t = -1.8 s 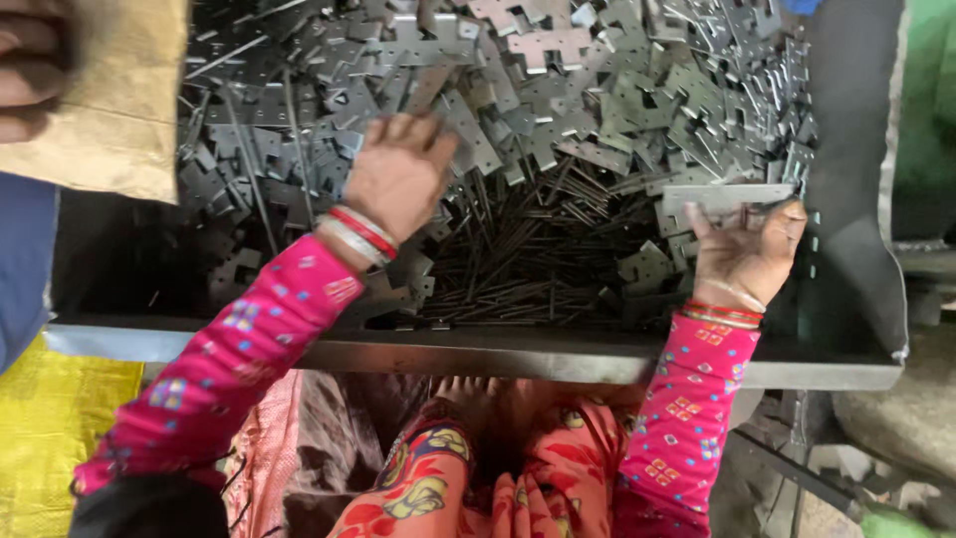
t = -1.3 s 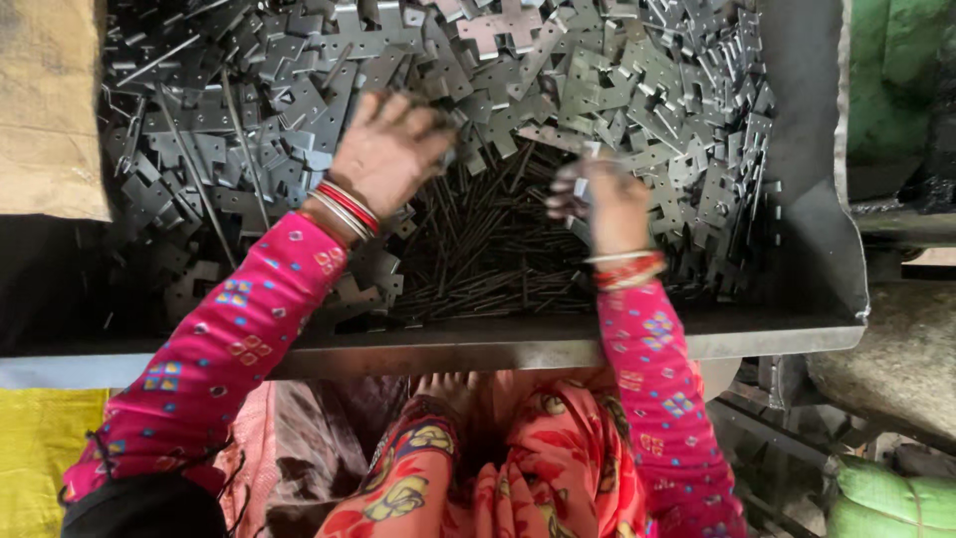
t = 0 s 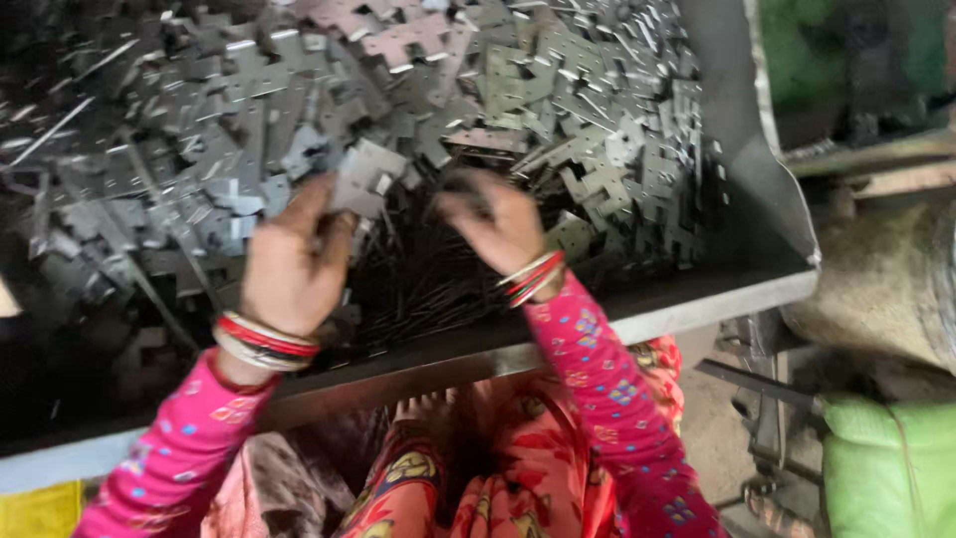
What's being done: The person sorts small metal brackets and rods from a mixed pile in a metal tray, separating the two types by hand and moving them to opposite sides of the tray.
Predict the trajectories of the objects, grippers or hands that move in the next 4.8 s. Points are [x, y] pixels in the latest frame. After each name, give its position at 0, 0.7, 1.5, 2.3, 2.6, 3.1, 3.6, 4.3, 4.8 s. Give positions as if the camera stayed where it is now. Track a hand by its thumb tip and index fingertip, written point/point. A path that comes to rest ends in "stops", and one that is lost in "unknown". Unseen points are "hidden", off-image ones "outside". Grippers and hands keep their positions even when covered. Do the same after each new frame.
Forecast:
notched metal hinge leaf: hidden [584, 159] [561, 200] [532, 184] [473, 182] [589, 193] [375, 212] hidden hidden
notched metal hinge leaf: hidden hidden hidden [323, 196] [343, 209] [296, 168] [369, 220] hidden hidden
notched metal hinge leaf: hidden hidden hidden hidden hidden hidden hidden [585, 177] [523, 195]
left hand: [346, 212]/[344, 175] outside [328, 170]/[289, 106] [294, 171]/[289, 180] [315, 187]/[313, 178] [286, 185]/[296, 157] [357, 244]/[356, 202] outside outside
right hand: [455, 200]/[463, 175] [566, 189]/[610, 153] [566, 216]/[564, 173] [541, 186]/[530, 164] [484, 204]/[484, 186] [597, 145]/[583, 143] [459, 230]/[477, 200] [595, 162]/[593, 171] [551, 175]/[548, 178]

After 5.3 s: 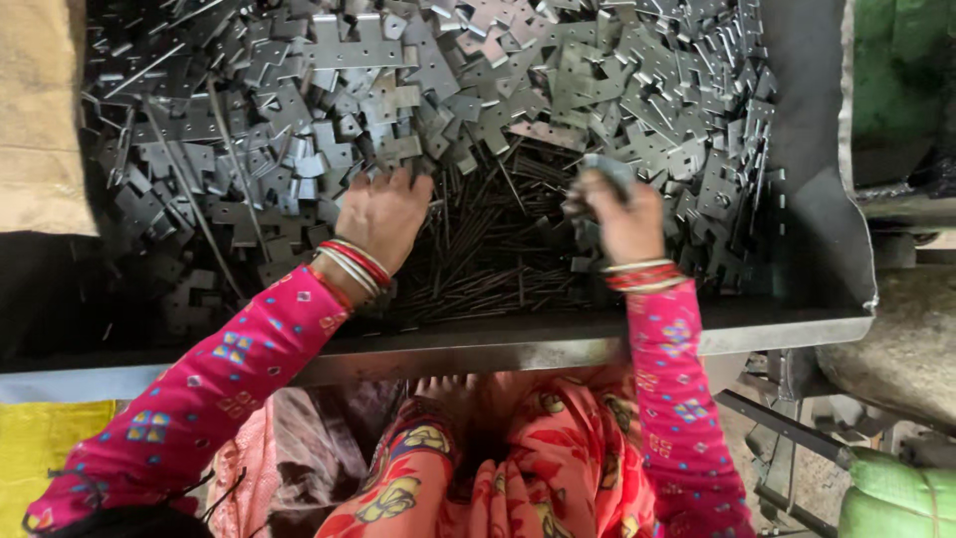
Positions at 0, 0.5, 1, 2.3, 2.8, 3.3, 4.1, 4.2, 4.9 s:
notched metal hinge leaf: [605, 179] [511, 183] [526, 162] [445, 172] [430, 155] [414, 144] [210, 19] hidden hidden
notched metal hinge leaf: hidden [405, 178] [425, 182] [440, 182] [425, 167] [409, 157] [205, 29] hidden hidden
notched metal hinge leaf: hidden hidden hidden hidden hidden [712, 162] [496, 240] [490, 243] [491, 219]
left hand: [415, 208]/[414, 195] [399, 162]/[391, 156] [409, 164]/[411, 175] [426, 193]/[424, 167] [407, 183]/[408, 153] [394, 172]/[396, 143] [162, 127]/[152, 84] [1, 96]/outside [384, 196]/[384, 167]
right hand: [590, 173]/[580, 172] [516, 206]/[526, 184] [509, 176]/[526, 165] [542, 241]/[567, 220] [523, 226]/[539, 212] [768, 163]/[748, 156] [500, 250]/[497, 227] [506, 251]/[499, 231] [495, 236]/[495, 208]

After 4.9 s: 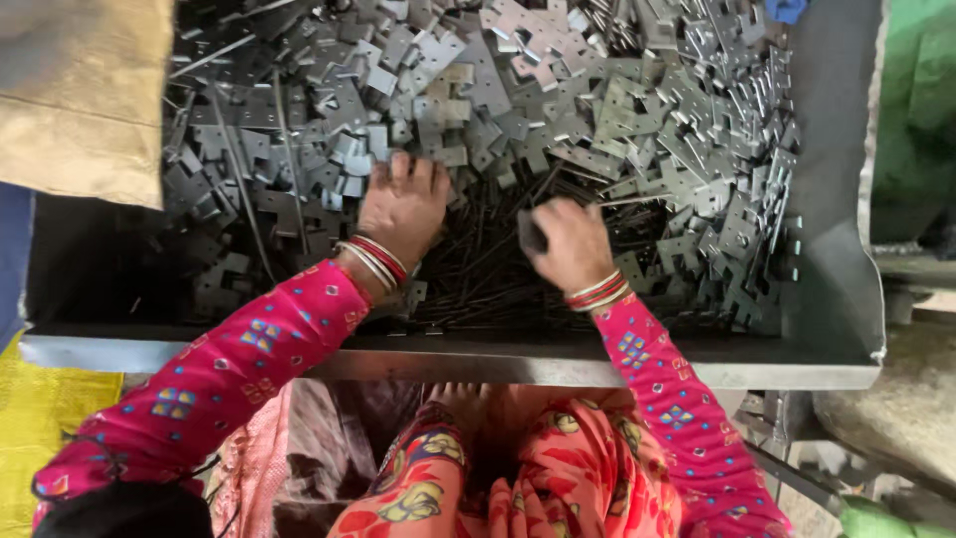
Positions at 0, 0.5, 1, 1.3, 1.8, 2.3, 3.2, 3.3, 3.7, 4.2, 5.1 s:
notched metal hinge leaf: [530, 232] [654, 231] [518, 196] [481, 214] [495, 222] [496, 221] [491, 224] [492, 225] [491, 224] [492, 207] hidden
notched metal hinge leaf: hidden [424, 154] [493, 212] [473, 221] [487, 227] [488, 227] [483, 232] [484, 233] [483, 231] [486, 213] hidden
notched metal hinge leaf: hidden hidden hidden hidden hidden hidden [734, 181] [721, 193] [763, 233] [524, 259] [530, 255]
left hand: [435, 197]/[440, 170] [405, 149]/[387, 98] [498, 233]/[496, 196] [469, 221]/[476, 200] [481, 232]/[489, 213] [481, 234]/[489, 214] [473, 234]/[480, 209] [475, 235]/[482, 209] [475, 233]/[481, 208] [474, 229]/[473, 202] [134, 39]/[121, 22]
right hand: [532, 248]/[537, 222] [672, 188]/[654, 186] [514, 202]/[504, 182] [557, 270]/[578, 233] [610, 281]/[608, 267] [608, 279]/[623, 255] [742, 216]/[741, 211] [759, 220]/[752, 219] [766, 228]/[761, 209] [546, 263]/[542, 256] [542, 273]/[542, 251]

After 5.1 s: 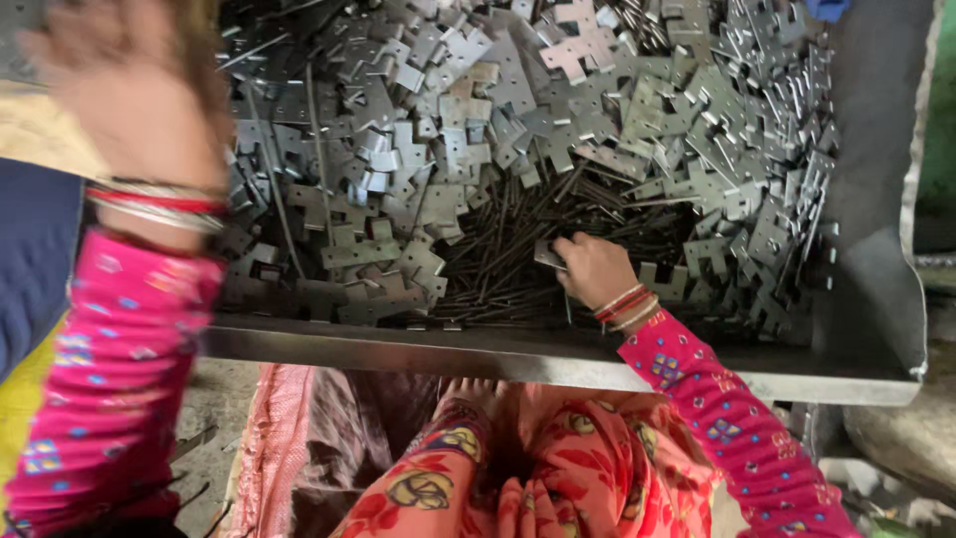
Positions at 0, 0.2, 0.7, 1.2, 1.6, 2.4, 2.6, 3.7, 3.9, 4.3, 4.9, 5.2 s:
notched metal hinge leaf: [550, 256] [543, 252] [737, 213] [609, 233] [545, 196] [515, 208] [513, 209] [514, 210] stops
notched metal hinge leaf: hidden hidden hidden [443, 163] [527, 217] [507, 217] [504, 219] [505, 220] [506, 219] [504, 223] [511, 227] [512, 226]
notched metal hinge leaf: hidden hidden hidden hidden hidden hidden [639, 247] [669, 242] [669, 254] [663, 252] [525, 321] [521, 322]
thin metal rod: hidden hidden [653, 224] [590, 252] hidden hidden hidden hidden hidden hidden hidden hidden
left hand: [166, 33]/[154, 17] [410, 178]/[414, 160] [452, 180]/[465, 161] [421, 111]/[431, 119] [523, 236]/[520, 203] [492, 219]/[504, 205] [491, 221]/[503, 206] [492, 219]/[504, 206] [495, 220]/[504, 206] [495, 223]/[503, 208] [504, 229]/[511, 212] [506, 231]/[512, 210]
right hand: [561, 274]/[562, 252] [552, 274]/[555, 250] [716, 203]/[712, 199] [586, 228]/[570, 222] [553, 200]/[545, 175] [622, 287]/[610, 266] [646, 248]/[650, 240] [663, 223]/[645, 215] [691, 219]/[666, 222] [654, 220]/[639, 224] [534, 340]/[533, 314] [535, 340]/[532, 309]

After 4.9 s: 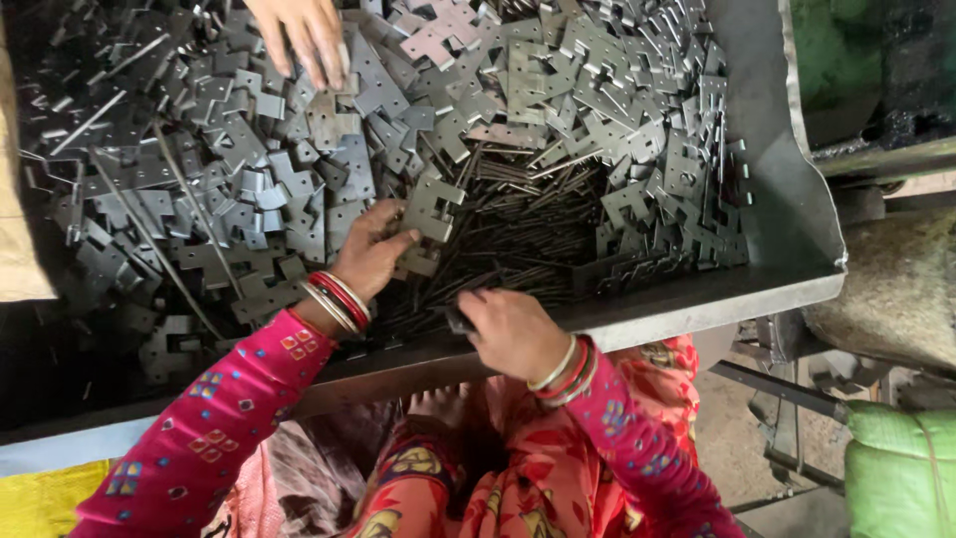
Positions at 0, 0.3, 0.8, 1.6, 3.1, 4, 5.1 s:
notched metal hinge leaf: [460, 318] [457, 320] [467, 323] [461, 320] [376, 223] hidden hidden
notched metal hinge leaf: hidden hidden hidden hidden hidden [607, 164] [445, 187]
left hand: [418, 231]/[421, 212] [422, 232]/[423, 209] outside [310, 173]/[306, 156] [351, 259]/[352, 200] [81, 142]/[35, 108] [336, 144]/[340, 134]
right hand: [474, 335]/[466, 309] [475, 334]/[464, 304] [477, 335]/[464, 307] [458, 323]/[464, 308] [596, 217]/[616, 195] [666, 172]/[663, 160] [474, 202]/[459, 174]

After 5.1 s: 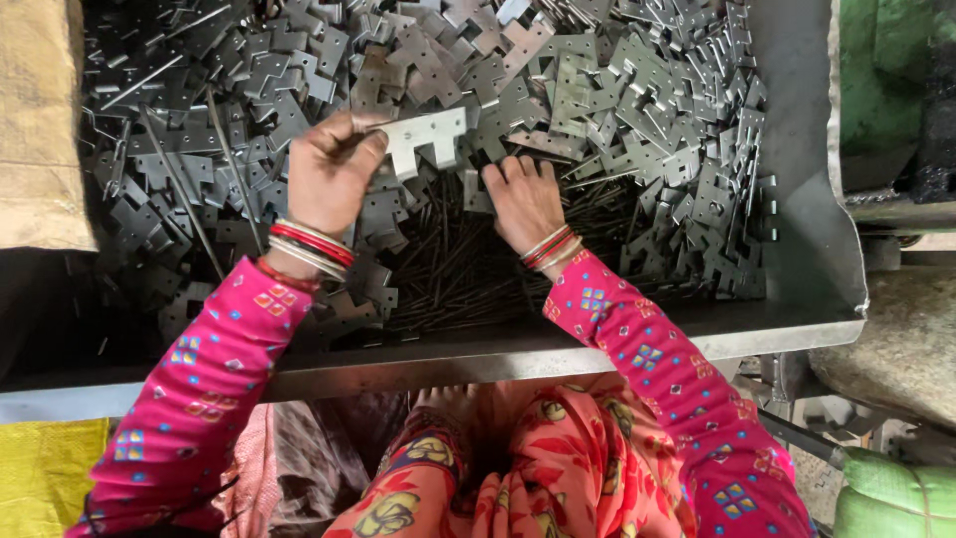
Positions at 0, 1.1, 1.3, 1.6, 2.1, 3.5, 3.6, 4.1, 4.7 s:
notched metal hinge leaf: [478, 190] [430, 193] [453, 195] [462, 207] [456, 211] hidden hidden hidden hidden
notched metal hinge leaf: [423, 139] [423, 199] [446, 204] [455, 215] [449, 220] hidden hidden hidden hidden
notched metal hinge leaf: hidden hidden [579, 116] [608, 118] [697, 95] [543, 192] [539, 186] [647, 149] [544, 193]
notched metal hinge leaf: hidden hidden hidden hidden hidden [491, 103] [488, 104] [425, 173] [432, 165]
thin metal rod: hidden hidden hidden hidden hidden [550, 189] [550, 187] [567, 158] hidden
left hand: [382, 139]/[387, 129] [419, 203]/[424, 174] [436, 216]/[436, 185] [441, 223]/[449, 197] [438, 218]/[442, 194] [504, 158]/[503, 132] [499, 158]/[490, 139] [427, 164]/[419, 145] [425, 182]/[422, 141]
right hand: [505, 207]/[494, 178] [474, 207]/[491, 167] [564, 149]/[583, 120] [614, 111]/[622, 113] [685, 158]/[673, 123] [543, 212]/[555, 187] [545, 206]/[554, 184] [620, 133]/[621, 131] [533, 169]/[510, 151]

